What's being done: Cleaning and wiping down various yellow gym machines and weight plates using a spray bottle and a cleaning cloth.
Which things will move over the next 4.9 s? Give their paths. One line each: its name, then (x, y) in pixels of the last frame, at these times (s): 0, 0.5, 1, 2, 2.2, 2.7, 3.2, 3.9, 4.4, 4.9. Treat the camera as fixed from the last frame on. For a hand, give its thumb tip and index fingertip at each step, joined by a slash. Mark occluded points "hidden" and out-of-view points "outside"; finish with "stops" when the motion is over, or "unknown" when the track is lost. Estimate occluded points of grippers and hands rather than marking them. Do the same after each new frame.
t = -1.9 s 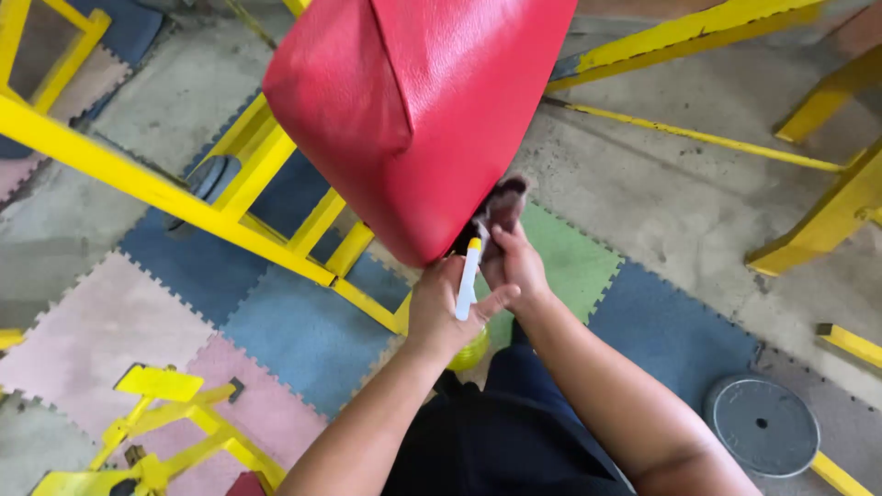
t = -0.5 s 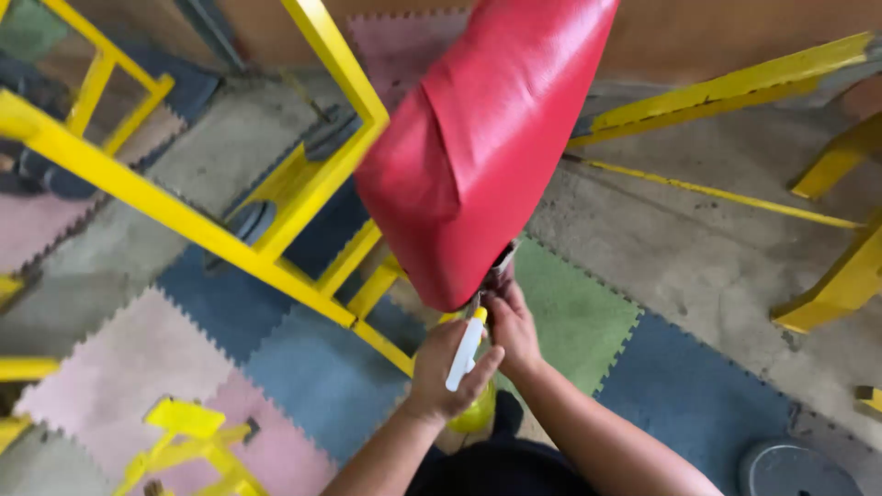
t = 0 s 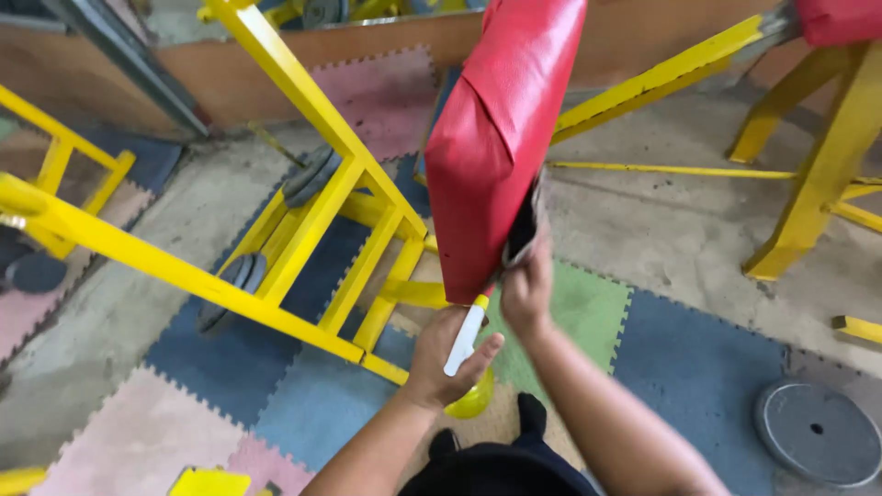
yellow spray bottle with white trigger head: (469, 366) (457, 363) (425, 361) (409, 362) (435, 372) (481, 392) (527, 412) (570, 469) (709, 495) outside
maroon and gray cleaning cloth: (524, 227) (514, 263) (502, 288) (525, 330) (589, 263) (525, 311) (619, 106) (553, 304) outside hidden
left hand: (501, 339)/(486, 316) (510, 347)/(483, 320) (459, 334)/(447, 316) (434, 329)/(426, 323) (464, 334)/(454, 328) (506, 357)/(497, 349) (549, 371)/(535, 356) (609, 438)/(603, 410) outside/(793, 478) unknown
right hand: (518, 259)/(528, 207) (505, 285)/(506, 255) (477, 307)/(505, 273) (516, 326)/(511, 315) (603, 279)/(598, 257) (525, 319)/(524, 290) (625, 137)/(652, 55) (564, 324)/(560, 296) outside unknown

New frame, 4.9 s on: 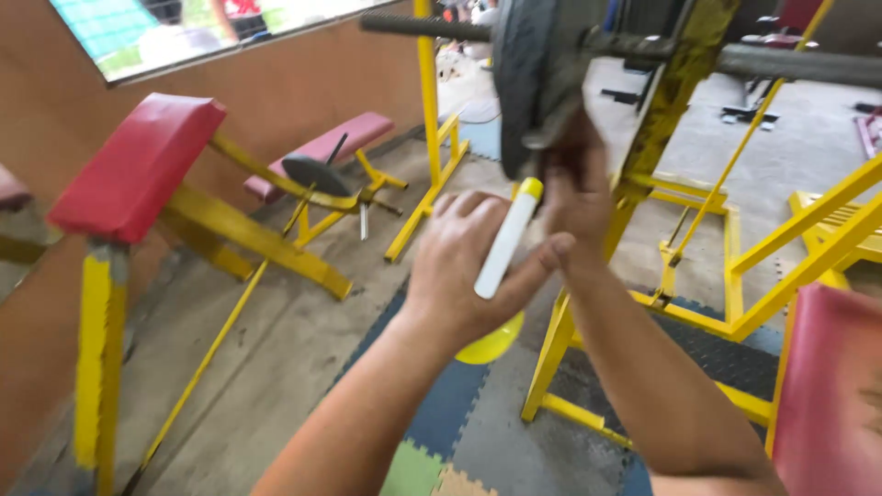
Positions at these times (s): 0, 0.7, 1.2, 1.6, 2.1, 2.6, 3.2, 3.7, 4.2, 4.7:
yellow spray bottle with white trigger head: (496, 289) (473, 228) (436, 222) (418, 319) (401, 353) (436, 364) (458, 371) (479, 368) (483, 372) (448, 377)
maroon and gray cleaning cloth: (558, 124) (542, 72) (533, 6) outside (451, 242) (466, 184) (450, 228) (449, 240) (475, 208) (438, 212)
left hand: (564, 251)/(519, 235) (529, 159)/(495, 162) (480, 154)/(447, 159) (440, 240)/(415, 241) (413, 282)/(387, 277) (440, 313)/(414, 302) (461, 319)/(441, 306) (480, 323)/(451, 303) (484, 325)/(458, 311) (435, 359)/(400, 294)
right hand: (566, 156)/(585, 117) (538, 120)/(558, 68) unknown

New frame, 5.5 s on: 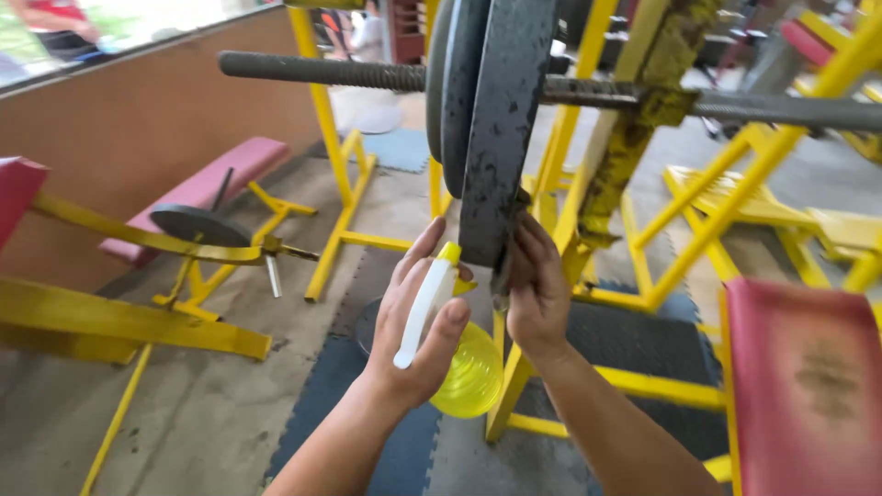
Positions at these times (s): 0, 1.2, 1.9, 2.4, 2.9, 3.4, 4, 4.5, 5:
yellow spray bottle with white trigger head: (452, 342) (428, 259) (332, 248) (336, 294) (324, 253) (366, 221) (376, 151) (430, 85) (450, 79)
maroon and gray cleaning cloth: (513, 248) (834, 76) (470, 117) (482, 329) (435, 152) (452, 46) (393, 125) (484, 3) (477, 133)
left hand: (460, 303)/(458, 266) (448, 230)/(481, 223) (351, 222)/(400, 231) (355, 256)/(401, 272) (339, 220)/(382, 224) (375, 209)/(404, 217) (384, 147)/(406, 125) (437, 74)/(455, 52) (465, 50)/(480, 44)
right hand: (522, 264)/(524, 224) outside/(856, 41) (456, 181)/(468, 119) (472, 362)/(484, 325) (431, 225)/(423, 137) (448, 92)/(450, 44) (379, 179)/(377, 119) (480, 25)/(482, 8) (445, 190)/(463, 142)

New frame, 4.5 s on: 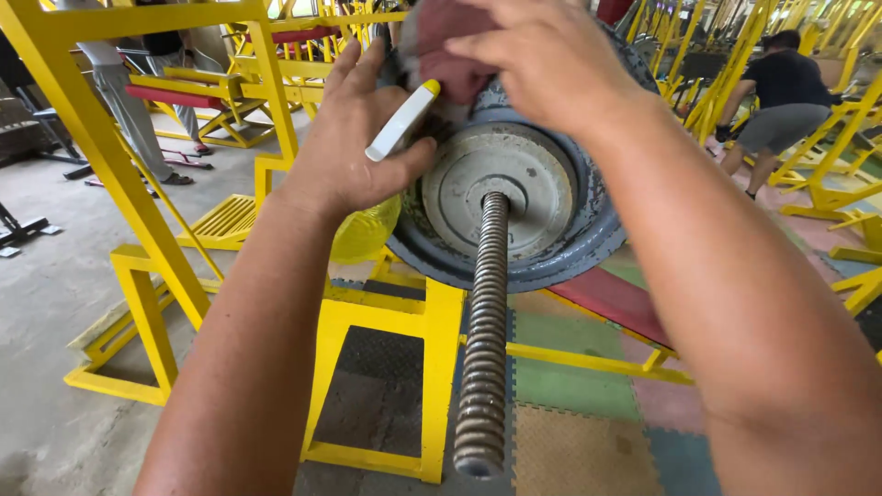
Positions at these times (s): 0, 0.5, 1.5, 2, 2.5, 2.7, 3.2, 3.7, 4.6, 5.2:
yellow spray bottle with white trigger head: (375, 186) (369, 166) (319, 232) (317, 236) (309, 245) (313, 246) (320, 243) (307, 234) (302, 244) (353, 247)
maroon and gray cleaning cloth: (448, 48) (645, 125) (598, 197) (403, 240) (417, 257) (514, 256) (378, 233) (401, 50) (468, 270) (429, 83)
left hand: (426, 154)/(419, 119) (411, 113)/(397, 103) (338, 182)/(332, 158) (329, 185)/(341, 186) (317, 191)/(337, 199) (321, 190)/(343, 203) (323, 187)/(349, 198) (300, 168)/(337, 178) (299, 187)/(338, 185) (380, 217)/(391, 205)
right hand: (509, 66)/(468, 52) (668, 169)/(642, 138) (562, 247)/(564, 223) (409, 264)/(401, 230) (433, 282)/(415, 247) (517, 278)/(495, 241) (388, 259)/(376, 223) (435, 21)/(456, 14) (479, 295)/(461, 257) (484, 114)/(435, 88)

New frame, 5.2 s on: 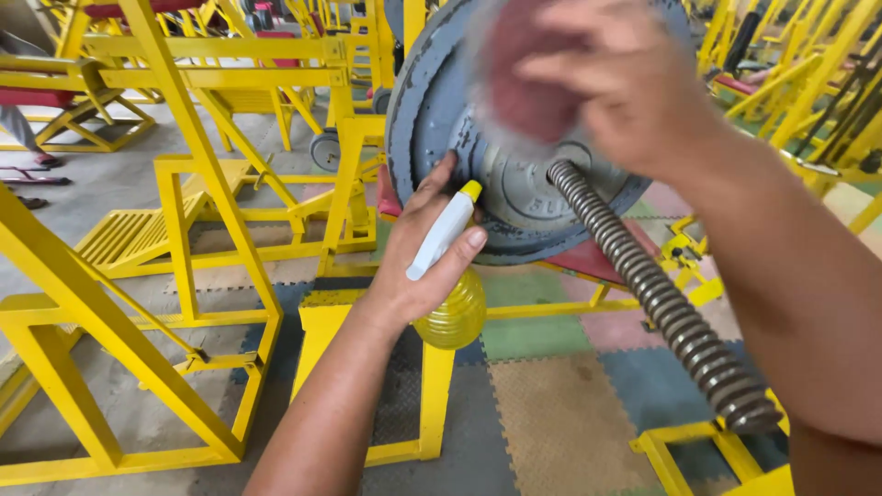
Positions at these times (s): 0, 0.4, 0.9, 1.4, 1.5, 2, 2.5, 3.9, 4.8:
yellow spray bottle with white trigger head: (448, 276) (476, 274) (494, 274) (491, 273) (500, 270) (542, 280) (509, 290) (451, 301) (500, 352)
maroon and gray cleaning cloth: (531, 72) (613, 64) (684, 191) (636, 124) (636, 170) (604, 199) (632, 142) (674, 217) (577, 215)
left hand: (486, 236)/(476, 218) (511, 226)/(494, 210) (521, 218)/(506, 207) (513, 214)/(495, 207) (527, 223)/(502, 208) (555, 265)/(538, 245) (543, 257)/(522, 232) (484, 267)/(470, 239) (542, 317)/(528, 294)
right hand: (601, 104)/(544, 78) (645, 112)/(611, 84) (676, 219)/(683, 175) (610, 193)/(598, 162) (603, 224)/(604, 193) (578, 224)/(576, 200) (624, 190)/(612, 151) (684, 243)/(685, 168) (623, 196)/(575, 216)

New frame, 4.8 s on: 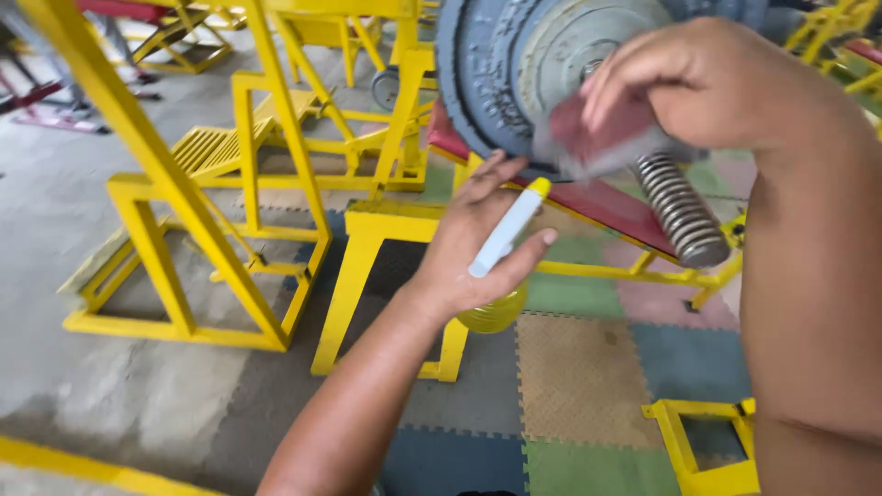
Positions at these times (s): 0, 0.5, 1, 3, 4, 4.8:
yellow spray bottle with white trigger head: (496, 269) (510, 281) (507, 274) (439, 214) (398, 119) (381, 86)
maroon and gray cleaning cloth: (606, 134) hidden hidden hidden (501, 78) (513, 44)
left hand: (547, 241)/(537, 215) (559, 244)/(546, 223) (553, 233)/(538, 203) (467, 189)/(466, 174) (423, 106)/(430, 106) (409, 60)/(413, 68)

